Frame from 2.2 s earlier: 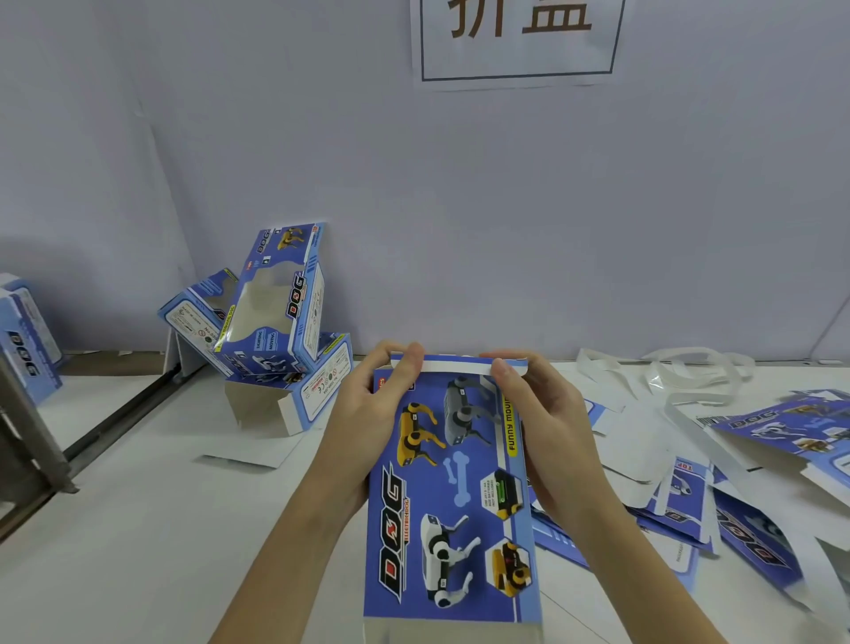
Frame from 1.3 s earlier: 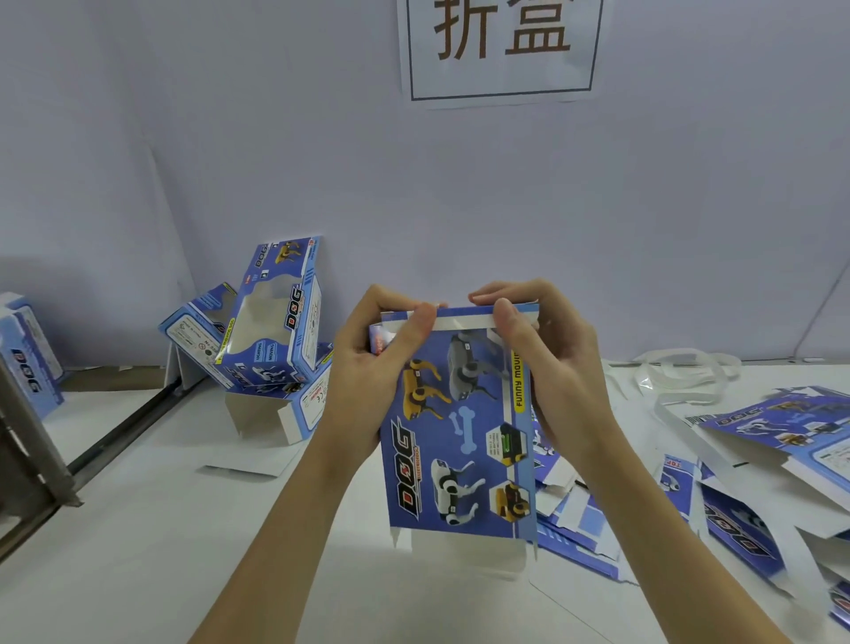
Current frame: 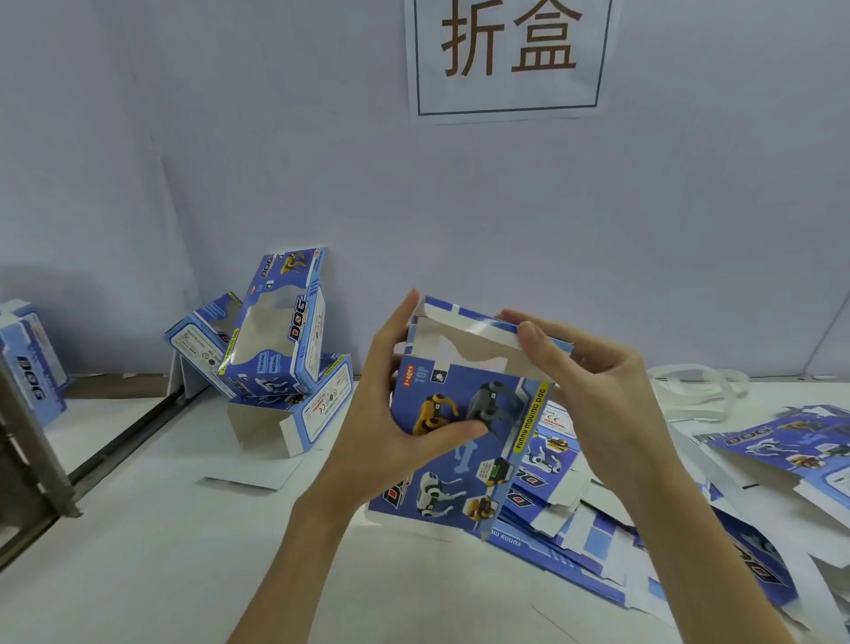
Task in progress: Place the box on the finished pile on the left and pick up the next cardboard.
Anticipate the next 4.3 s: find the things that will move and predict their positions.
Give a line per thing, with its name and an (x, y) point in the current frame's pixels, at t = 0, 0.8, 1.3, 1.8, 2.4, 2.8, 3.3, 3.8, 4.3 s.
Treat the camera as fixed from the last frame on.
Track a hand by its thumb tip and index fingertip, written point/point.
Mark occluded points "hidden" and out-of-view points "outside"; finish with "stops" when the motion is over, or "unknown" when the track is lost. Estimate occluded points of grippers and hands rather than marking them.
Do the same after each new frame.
blue DOG toy box: (458, 418) (445, 430) (447, 428) (447, 429) (434, 433) (436, 428) (467, 414) stops
left hand: (475, 412)/(410, 297) (428, 367)/(397, 290) (439, 377)/(403, 291) (424, 363)/(403, 286) (394, 335)/(403, 325) (406, 344)/(405, 331) (496, 444)/(457, 329) (445, 368)/(449, 329) (429, 361)/(448, 323)
right hand: (530, 329)/(509, 313) (521, 364)/(494, 334) (527, 362)/(501, 331) (518, 369)/(490, 343) (505, 371)/(482, 333) (509, 381)/(474, 350) (482, 402)/(489, 367) (484, 387)/(482, 352) (486, 376)/(477, 355)

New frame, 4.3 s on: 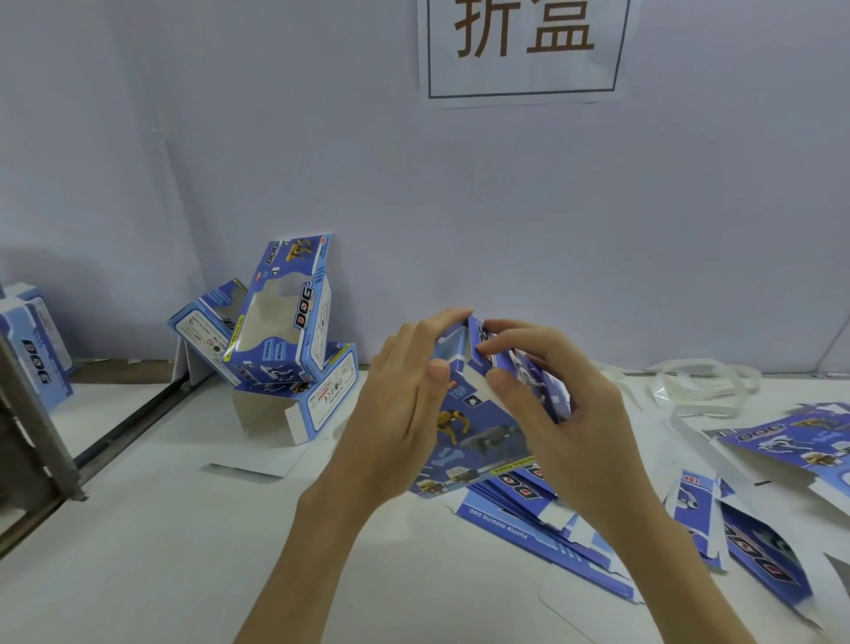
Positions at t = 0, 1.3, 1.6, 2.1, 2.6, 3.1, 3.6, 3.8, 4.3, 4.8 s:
blue DOG toy box: (475, 409) (484, 409) (474, 395) (469, 384) (460, 386) (448, 385) (449, 384) (447, 384) (449, 379) (470, 356)
left hand: (440, 349)/(460, 311) (462, 355)/(481, 321) (436, 337)/(461, 314) (472, 355)/(425, 302) (462, 365)/(418, 304) (448, 363)/(411, 304) (435, 338)/(414, 308) (420, 324)/(417, 312) (412, 337)/(418, 316) (437, 357)/(390, 297)
right hand: (501, 365)/(491, 344) (485, 386)/(480, 361) (502, 363)/(501, 325) (534, 362)/(532, 338) (529, 381)/(526, 337) (506, 385)/(516, 353) (496, 392)/(508, 377) (493, 390)/(510, 378) (490, 392)/(503, 386) (511, 374)/(492, 347)

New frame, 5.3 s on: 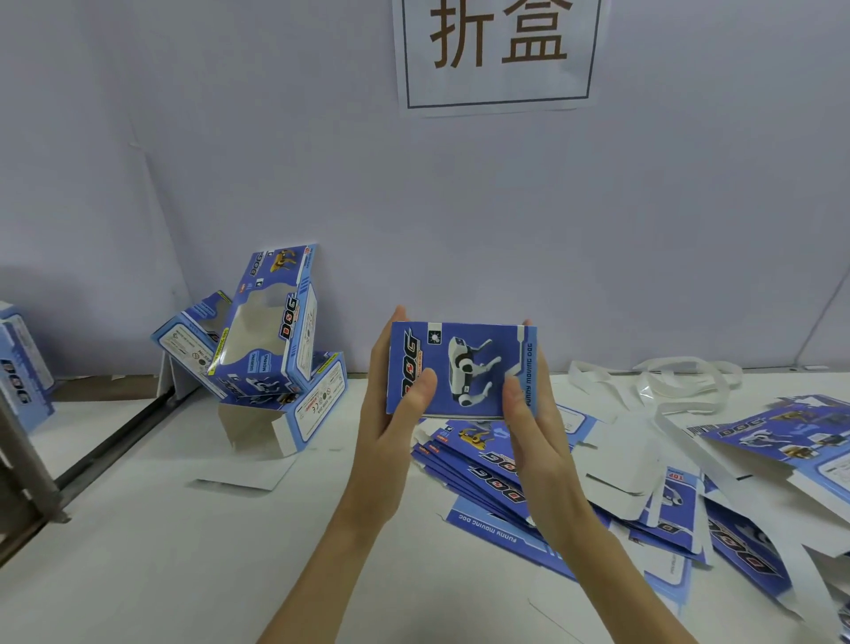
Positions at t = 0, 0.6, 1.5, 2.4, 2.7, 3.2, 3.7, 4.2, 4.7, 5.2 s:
blue DOG toy box: (462, 370) (468, 389) (465, 441) (468, 447) (457, 419) (478, 462) (464, 471) (465, 474) stops
left hand: (427, 369)/(397, 322) (432, 372)/(416, 347) (452, 415)/(426, 369) (444, 386)/(422, 343) (487, 412)/(397, 330) (436, 387)/(430, 367) (438, 380)/(392, 356) (435, 378)/(385, 341) (416, 387)/(428, 384) (424, 394)/(425, 395)
right hand: (502, 389)/(508, 340) (507, 421)/(517, 343) unknown

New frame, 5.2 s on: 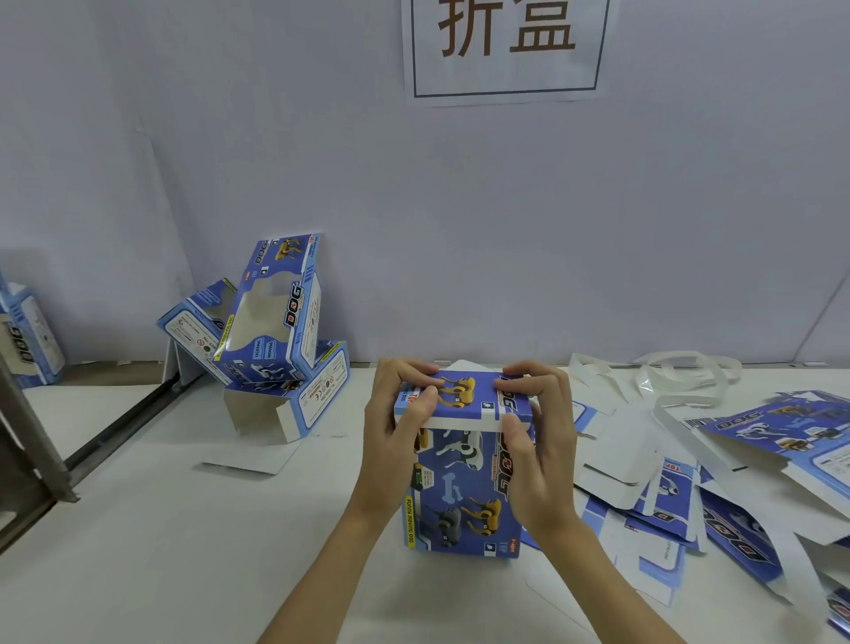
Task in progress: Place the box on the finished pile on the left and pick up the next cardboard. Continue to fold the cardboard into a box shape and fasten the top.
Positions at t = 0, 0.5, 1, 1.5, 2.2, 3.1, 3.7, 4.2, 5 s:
blue DOG toy box: (464, 462) (481, 466) (473, 472) (471, 476) (492, 439) (475, 372) (420, 354) (151, 332) (122, 402)
blue DOG toy box: (582, 417) (582, 417) (582, 417) (582, 417) (582, 417) (582, 417) (582, 417) (582, 417) (512, 433)
left hand: (428, 381)/(428, 382) (447, 362)/(448, 355) (452, 364)/(446, 350) (434, 362)/(440, 381) (453, 373)/(447, 358) (436, 386)/(423, 339) (337, 383)/(372, 383) (337, 402)/(361, 407) (369, 408)/(397, 425)
right hand: (512, 401)/(504, 384) (531, 361)/(508, 356) (523, 354)/(500, 359) (493, 384)/(493, 371) (493, 424)/(481, 427) (491, 394)/(518, 350) (440, 405)/(459, 364) (251, 327)/(272, 320) (455, 446)/(484, 419)

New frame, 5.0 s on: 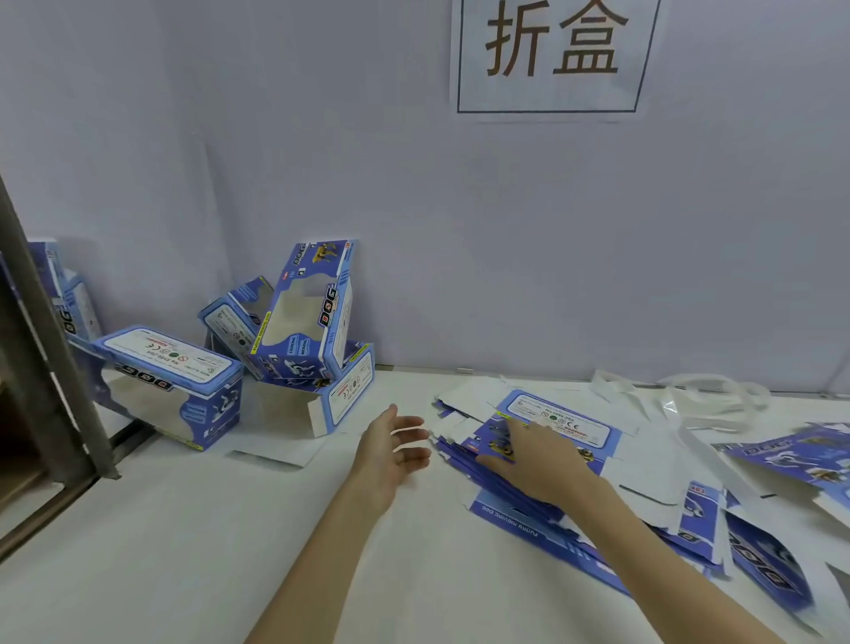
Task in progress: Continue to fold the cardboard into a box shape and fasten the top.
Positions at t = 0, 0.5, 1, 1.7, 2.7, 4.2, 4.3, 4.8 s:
blue DOG toy box: (545, 441) (532, 310) (516, 398) (518, 401) (517, 398) (489, 421) (492, 424) (499, 438)
left hand: (397, 409)/(423, 427) (445, 403)/(440, 397) (439, 410)/(429, 398) (507, 449)/(444, 365) (457, 382)/(480, 385) (433, 377)/(431, 388) (428, 371)/(442, 394) (478, 391)/(451, 336)
right hand: (478, 453)/(506, 428) (573, 281)/(563, 298) (574, 410)/(558, 400) (552, 420)/(543, 409) (520, 416)/(527, 390) (515, 435)/(500, 453) (518, 430)/(498, 448) (525, 407)/(549, 355)

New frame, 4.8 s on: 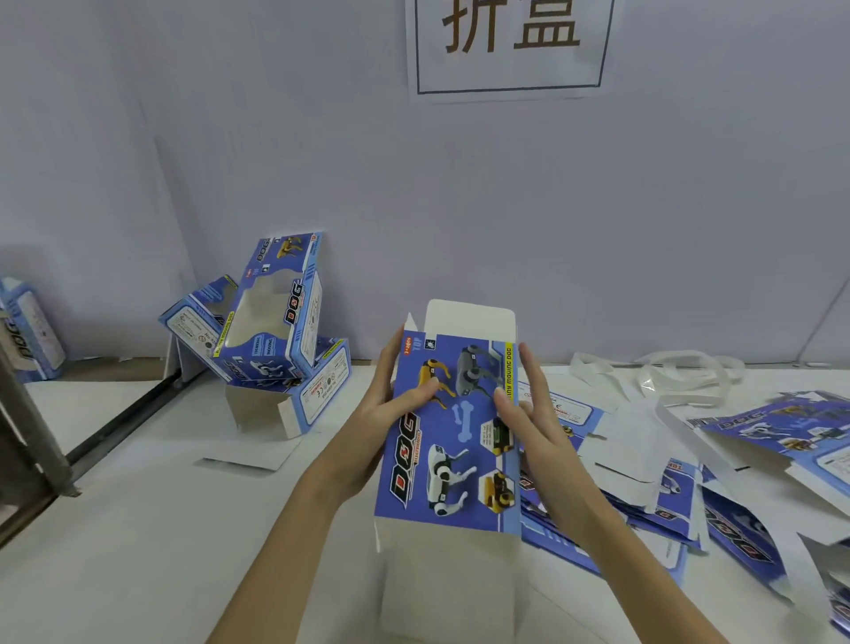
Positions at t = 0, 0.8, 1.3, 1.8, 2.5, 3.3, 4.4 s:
blue DOG toy box: (452, 434) (454, 446) (456, 449) (459, 459) (465, 468) (471, 480) (462, 508)
left hand: (443, 383)/(416, 327) (438, 383)/(427, 336) (434, 362)/(420, 322) (433, 365)/(430, 328) (433, 358)/(430, 352) (435, 347)/(441, 374) (441, 358)/(460, 388)
right hand: (494, 397)/(518, 341) (491, 403)/(509, 348) (503, 396)/(524, 335) (515, 387)/(516, 359) (513, 386)/(511, 357) (531, 366)/(507, 377) (520, 397)/(496, 386)

